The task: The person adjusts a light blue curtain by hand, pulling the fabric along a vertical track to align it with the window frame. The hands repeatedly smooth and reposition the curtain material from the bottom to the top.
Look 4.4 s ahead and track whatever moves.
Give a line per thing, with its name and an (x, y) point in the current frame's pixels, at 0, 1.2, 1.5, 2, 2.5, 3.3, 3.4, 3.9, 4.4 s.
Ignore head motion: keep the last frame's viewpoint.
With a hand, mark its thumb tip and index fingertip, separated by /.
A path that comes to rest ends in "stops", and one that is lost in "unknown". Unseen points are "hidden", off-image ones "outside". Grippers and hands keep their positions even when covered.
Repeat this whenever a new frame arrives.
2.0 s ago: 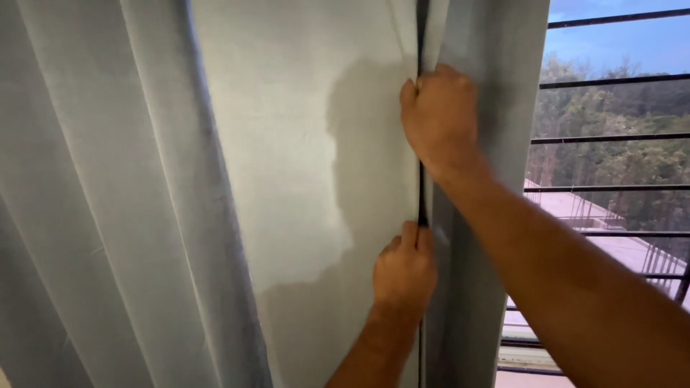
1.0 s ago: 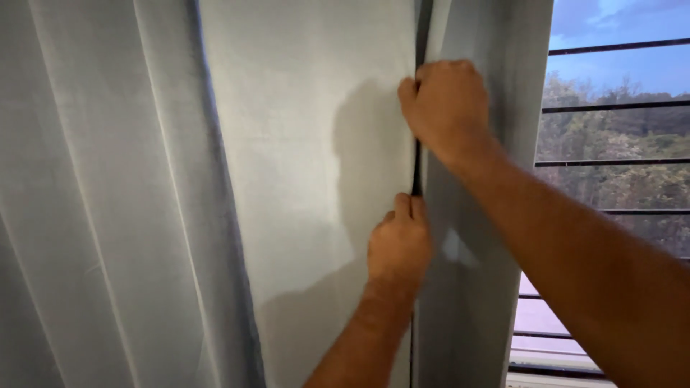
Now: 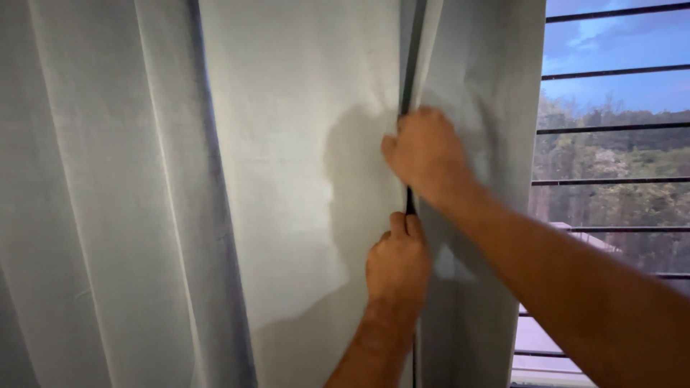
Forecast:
light blue curtain panel: (377, 192) (371, 174) (374, 162) (398, 140) (402, 166) (389, 134) (389, 131) (382, 117) (383, 107)
left hand: (412, 236)/(408, 227) (410, 202)/(406, 194) (417, 157)/(405, 153) (427, 154)/(425, 144) (432, 143)/(421, 145) (414, 136)/(412, 135) (419, 122)/(408, 127) (410, 118)/(411, 114) (409, 112)/(407, 113)
right hand: (389, 134)/(405, 140) (398, 65)/(414, 83) (397, 84)/(408, 97) (422, 76)/(435, 83) (417, 93)/(429, 102) (402, 57)/(410, 61) (401, 58)/(407, 62) (401, 30)/(410, 31) (415, 7)/(423, 8)

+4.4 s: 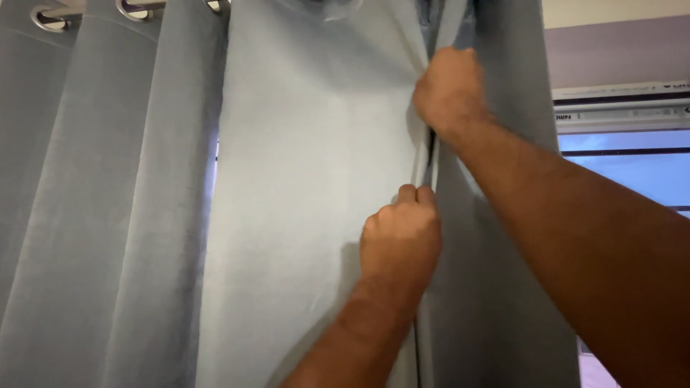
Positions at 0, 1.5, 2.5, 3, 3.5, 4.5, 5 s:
light blue curtain panel: (383, 199) (378, 174) (385, 157) (384, 152) (387, 149) (392, 143) (392, 144)
left hand: (423, 204)/(420, 206) (451, 156)/(437, 172) (420, 178)/(420, 179) (431, 180)/(429, 179) (436, 174)/(434, 172) (459, 119)/(447, 104) (459, 77)/(440, 70)
right hand: (425, 81)/(434, 85) (406, 67)/(421, 71) (412, 32)/outside (417, 34)/(420, 6) (421, 27)/outside (443, 11)/outside (518, 2)/outside

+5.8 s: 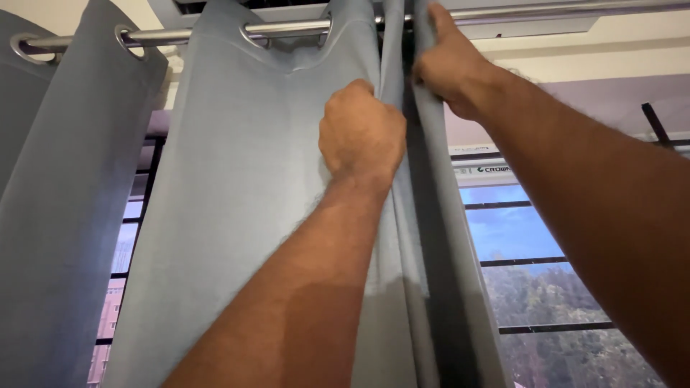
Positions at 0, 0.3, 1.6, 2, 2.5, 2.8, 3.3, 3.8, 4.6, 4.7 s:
light blue curtain panel: (302, 205) (290, 204) (285, 211) (276, 215) (284, 219) (280, 216) (284, 204) (289, 202) (293, 191) (297, 192)
left hand: (380, 111)/(375, 108) (392, 101)/(389, 93) (358, 132)/(357, 130) (399, 136)/(370, 151) (416, 138)/(403, 146) (402, 151)/(400, 156) (395, 178)/(395, 187) (402, 174)/(396, 183) (415, 183)/(404, 184) (412, 184)/(402, 185)
right hand: (417, 76)/(431, 4) (385, 76)/(376, 18) (376, 120)/(381, 119) (383, 59)/(381, 100) (348, 87)/(384, 106) (354, 80)/(384, 108) (382, 76)/(388, 60) (342, 36)/(371, 54) (359, 38)/(377, 33) (368, 36)/(378, 35)

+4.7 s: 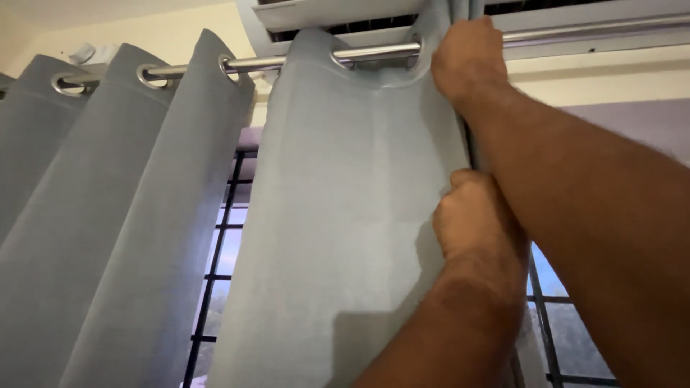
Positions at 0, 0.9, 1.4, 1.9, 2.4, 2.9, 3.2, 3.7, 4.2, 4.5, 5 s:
light blue curtain panel: (369, 210) (369, 220) (368, 226) (360, 232) (355, 239) (363, 241) (361, 247) (357, 252) (364, 259) (359, 265) (362, 271)
left hand: (502, 208)/(489, 208) (510, 202)/(510, 209) (478, 230)/(479, 238) (476, 255)/(474, 265) (477, 254)/(474, 264) (492, 311)/(489, 303) (504, 275)/(478, 291) (490, 285)/(480, 309) (488, 299)/(483, 310) (480, 320)/(481, 322) (489, 337)/(489, 335)
right hand: (450, 54)/(459, 53) (459, 88)/(467, 91) (452, 119)/(458, 129) (454, 151)/(457, 155) (450, 144)/(457, 144) (459, 181)/(467, 190) (459, 187)/(469, 194) (453, 142)/(454, 140) (444, 124)/(443, 124) (445, 164)/(448, 167) (449, 171)/(452, 173)

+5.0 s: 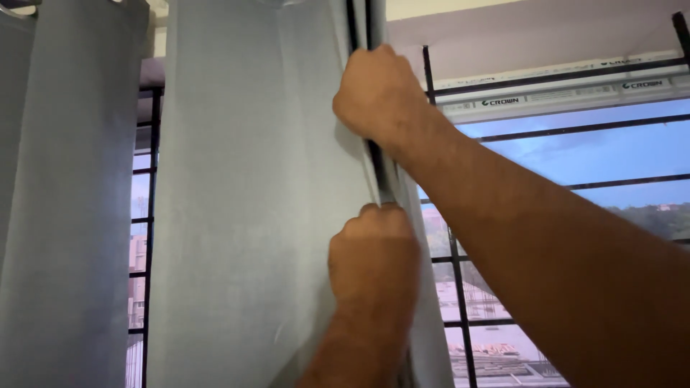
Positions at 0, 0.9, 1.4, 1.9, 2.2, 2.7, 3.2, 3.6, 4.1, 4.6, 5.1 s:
light blue curtain panel: (286, 196) (289, 199) (293, 204) (292, 214) (294, 230) (295, 238) (290, 228) (293, 232) (289, 237) (288, 234) (290, 246)
left hand: (393, 235)/(393, 234) (381, 251)/(379, 247) (385, 290)/(383, 279) (418, 317)/(404, 324) (406, 321)/(398, 334) (417, 349)/(408, 355) (416, 358)/(410, 370) outside (405, 382)/outside outside outside
right hand: (360, 94)/(365, 95) (367, 146)/(375, 154) (370, 200)/(380, 214) (363, 188)/(387, 200) (361, 209)/(386, 230) (383, 273)/(403, 276) (388, 271)/(409, 265) (361, 235)/(392, 244) (361, 294)/(387, 308) (356, 269)/(380, 283) (363, 354)/(390, 379)

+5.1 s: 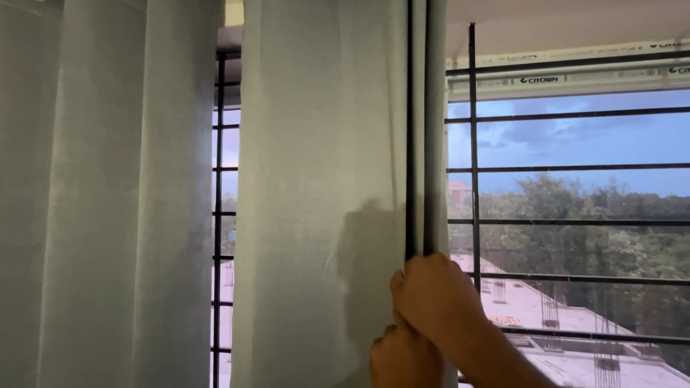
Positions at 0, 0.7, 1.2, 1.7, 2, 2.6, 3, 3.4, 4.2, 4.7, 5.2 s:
light blue curtain panel: (343, 194) (343, 213) (342, 229) (344, 235) (342, 232) (340, 243) (338, 242) (337, 241) (329, 250) (331, 264) (331, 280)
left hand: (430, 328)/(415, 308) (434, 352)/(424, 358) (433, 363)/(427, 358) (436, 363)/(414, 342) (425, 372)/(415, 355) outside outside/(403, 370) outside outside outside outside
right hand: (396, 272)/(414, 292) (399, 284)/(415, 307) (408, 275)/(423, 295) (412, 288)/(422, 303) (410, 288)/(421, 304) (403, 288)/(416, 313) (398, 317)/(412, 347) (399, 293)/(416, 310) (386, 313)/(419, 334) (397, 346)/(416, 376) (385, 335)/(411, 344)

